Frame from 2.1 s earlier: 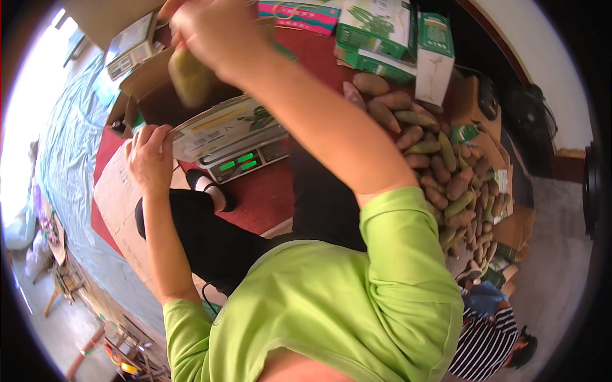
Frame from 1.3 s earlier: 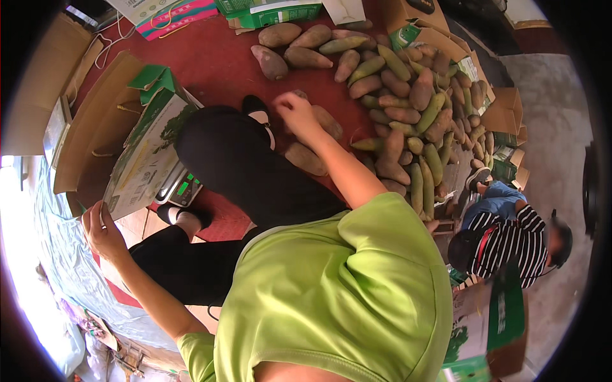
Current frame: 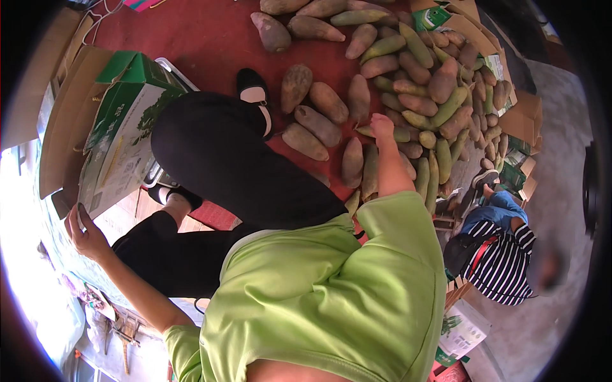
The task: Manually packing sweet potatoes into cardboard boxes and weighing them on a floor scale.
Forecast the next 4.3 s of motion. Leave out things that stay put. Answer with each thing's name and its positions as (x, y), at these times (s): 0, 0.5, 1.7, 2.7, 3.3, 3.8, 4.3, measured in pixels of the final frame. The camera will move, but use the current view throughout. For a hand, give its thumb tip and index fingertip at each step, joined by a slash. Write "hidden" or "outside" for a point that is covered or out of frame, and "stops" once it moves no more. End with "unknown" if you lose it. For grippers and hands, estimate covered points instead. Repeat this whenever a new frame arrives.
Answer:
green and white cardboard box with rope handles: (107, 132) (112, 125) (95, 147) (102, 149) (113, 133) (109, 137) (105, 151)
green sweet potato: (394, 134) (394, 134) (339, 106) hidden hidden hidden hidden
left hand: (81, 201)/(78, 196) (81, 204)/(78, 200) (94, 206)/(91, 199) (90, 204)/(88, 194) (88, 197)/(86, 189) (89, 201)/(87, 191) (89, 203)/(88, 194)
right hand: (376, 121)/(375, 116) (356, 135)/(357, 131) (383, 83)/(380, 79) (184, 16)/(179, 16) (384, 164)/(383, 163) (368, 195)/(363, 189) (361, 159)/(360, 146)

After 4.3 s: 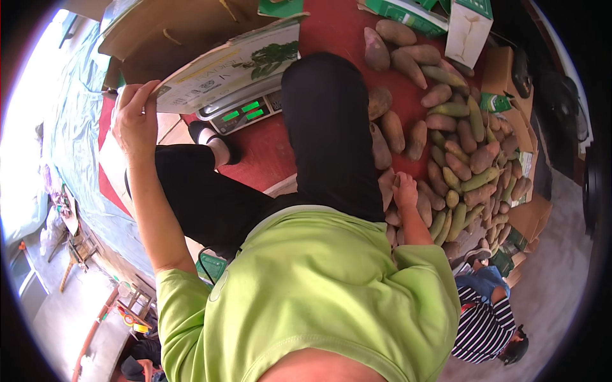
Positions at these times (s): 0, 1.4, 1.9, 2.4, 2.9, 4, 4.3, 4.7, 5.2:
long green sweet potato: hidden hidden (414, 171) (414, 171) (414, 171) (351, 7) (191, 45) hidden hidden
right hand: (393, 188)/(397, 176) outside (394, 148)/(395, 144) (423, 199)/(436, 205) (409, 179)/(413, 186) (384, 43)/(377, 13) outside (385, 139)/(385, 134) (391, 185)/(394, 183)

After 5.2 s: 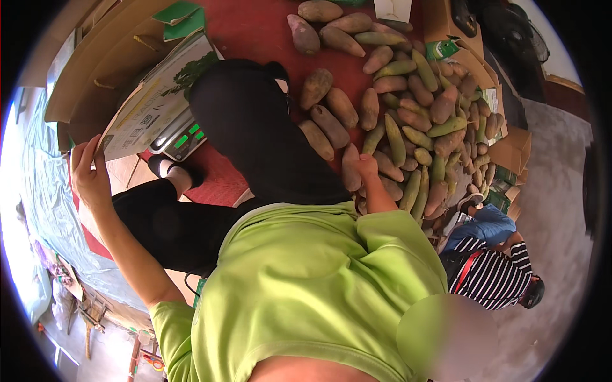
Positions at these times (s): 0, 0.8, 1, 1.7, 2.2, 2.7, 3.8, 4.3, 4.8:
green and white cardboard box with rope handles: (134, 86) (136, 79) (135, 84) (131, 93) (129, 99) (129, 97) (134, 95) (122, 95) (119, 98)
long slender green sweet potato: (395, 139) (395, 139) (395, 139) (325, 41) (107, 99) hidden hidden hidden hidden
plump green sweet potato: (373, 139) (373, 139) (373, 139) (373, 139) (373, 139) (373, 139) (357, 156) (352, 88) (110, 52)
right hand: (356, 159)/(359, 156) (358, 145)/(360, 149) (362, 145)/(362, 150) (360, 74)/(354, 78) (188, 12)/outside (349, 111)/(348, 106) (356, 152)/(373, 142) (363, 92)/(380, 79) (98, 45)/(83, 21)

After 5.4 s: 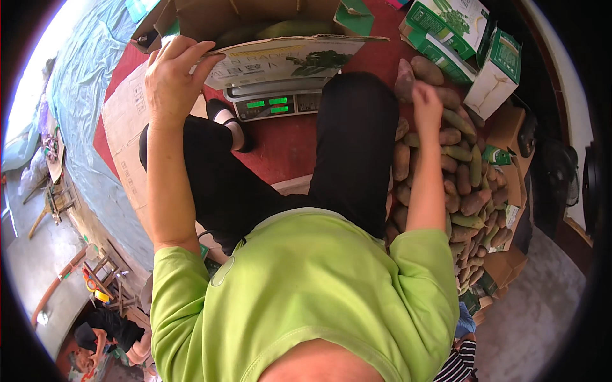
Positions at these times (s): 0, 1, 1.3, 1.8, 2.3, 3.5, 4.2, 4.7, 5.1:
green and white cardboard box with rope handles: (268, 40) (265, 28) (265, 28) (260, 20) (257, 27) (166, 219) (142, 200) stops
left hand: (217, 57)/(210, 46) (208, 51)/(198, 37) (149, 46)/(144, 35) (147, 35)/(164, 43) (150, 54)/(166, 52) (129, 241)/(135, 234) (75, 172)/(78, 158) (276, 56)/(283, 44) (265, 63)/(268, 53)
right hand: (413, 88)/(414, 82) (390, 142)/(390, 138) (402, 80)/(400, 74) (370, 26)/(362, 22) (354, 25)/(344, 15) (175, 159)/(176, 159) outside (477, 71)/(478, 66) (503, 76)/(509, 68)

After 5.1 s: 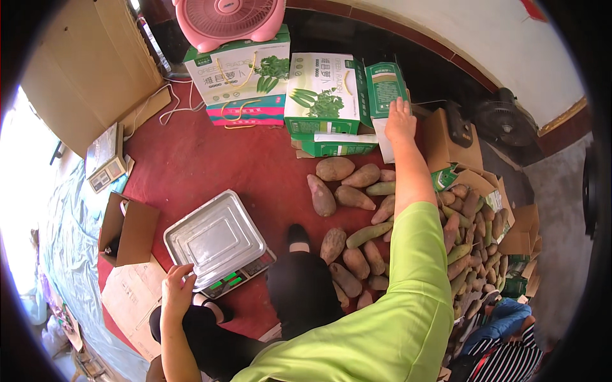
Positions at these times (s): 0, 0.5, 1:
empty green and white cardboard box: (388, 105) (393, 111) (379, 155)
right hand: (394, 118)/(395, 103) (401, 167)/(405, 142) (364, 211)/(368, 192)

